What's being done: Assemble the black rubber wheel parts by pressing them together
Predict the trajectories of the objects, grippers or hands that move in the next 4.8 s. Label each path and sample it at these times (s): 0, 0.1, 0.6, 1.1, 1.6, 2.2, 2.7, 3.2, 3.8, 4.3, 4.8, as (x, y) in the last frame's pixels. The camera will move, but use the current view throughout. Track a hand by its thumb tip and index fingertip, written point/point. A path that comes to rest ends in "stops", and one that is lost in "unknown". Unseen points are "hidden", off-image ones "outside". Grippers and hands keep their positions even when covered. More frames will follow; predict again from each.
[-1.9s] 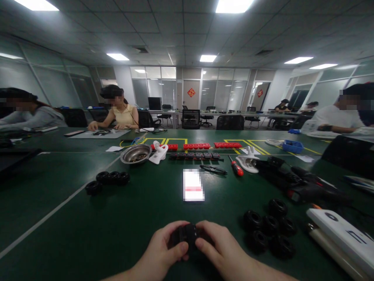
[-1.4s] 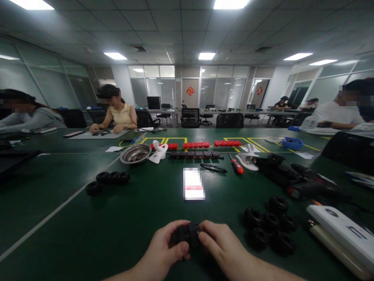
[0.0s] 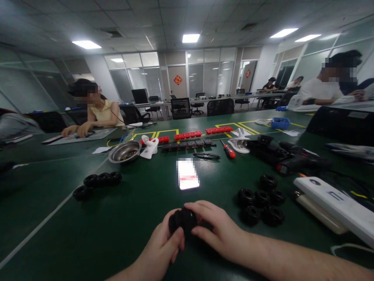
left hand: (182, 226)/(185, 214) (176, 221)/(187, 230) (176, 225)/(180, 238) (182, 229)/(183, 231) (184, 231)/(186, 217) (184, 229)/(184, 212) (188, 236)/(186, 213) (184, 229)/(183, 210) (187, 233)/(184, 213) (188, 236)/(185, 213) (188, 237)/(185, 212)
right hand: (194, 229)/(184, 209) (199, 231)/(182, 215) (193, 238)/(189, 213) (191, 234)/(192, 208) (199, 238)/(191, 234) (195, 224)/(191, 204) (195, 214)/(192, 217) (194, 227)/(191, 201) (193, 251)/(188, 207) (192, 252)/(188, 210) (194, 232)/(189, 218)

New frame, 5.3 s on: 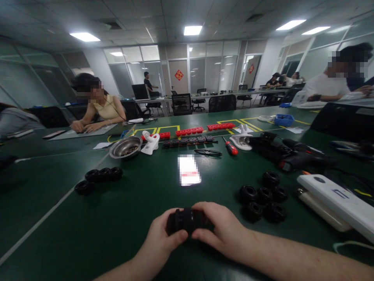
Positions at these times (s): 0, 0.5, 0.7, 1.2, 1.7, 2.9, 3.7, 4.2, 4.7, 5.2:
left hand: (190, 232)/(187, 213) (189, 234)/(188, 211) (189, 234)/(185, 208) (188, 230)/(184, 208) (190, 233)/(186, 210) (191, 233)/(185, 207) (191, 237)/(186, 209) (190, 235)/(188, 212) (187, 225)/(182, 206) (190, 236)/(186, 210)
right hand: (192, 232)/(192, 215) (196, 232)/(191, 214) (194, 238)/(192, 209) (195, 239)/(192, 202) (195, 232)/(193, 202) (193, 215)/(198, 226) (198, 208)/(197, 226) (194, 240)/(189, 209) (197, 219)/(194, 209) (195, 218)/(197, 228)

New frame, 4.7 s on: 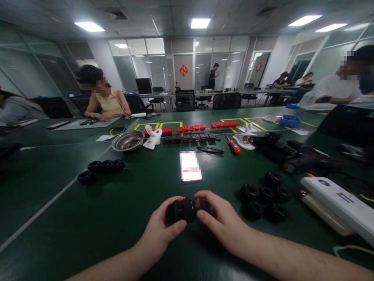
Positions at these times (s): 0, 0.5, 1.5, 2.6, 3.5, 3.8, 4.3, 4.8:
black wheel assembly: (182, 212) (183, 219) (184, 217) (182, 216) (184, 218) (183, 219) stops
left hand: (187, 220)/(183, 201) (189, 230)/(186, 205) (190, 229)/(187, 206) (189, 229)/(185, 203) (189, 228)/(186, 206) (190, 231)/(188, 207) stops
right hand: (197, 215)/(195, 205) (195, 214)/(197, 223) (195, 229)/(194, 209) (192, 213)/(192, 215) (197, 232)/(190, 211) (195, 224)/(193, 210) (193, 221)/(196, 220) (194, 222)/(197, 221)

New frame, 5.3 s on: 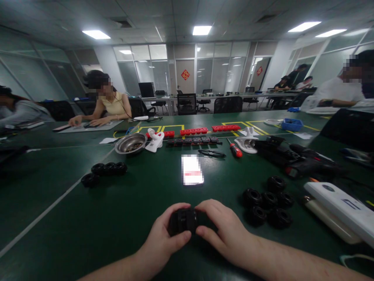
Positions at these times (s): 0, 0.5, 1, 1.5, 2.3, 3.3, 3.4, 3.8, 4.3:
right hand: (198, 229)/(195, 217) (196, 231)/(194, 213) (196, 233)/(193, 211) (194, 239)/(190, 215) (195, 230)/(196, 213) (195, 228)/(197, 219) (195, 233)/(194, 216) stops

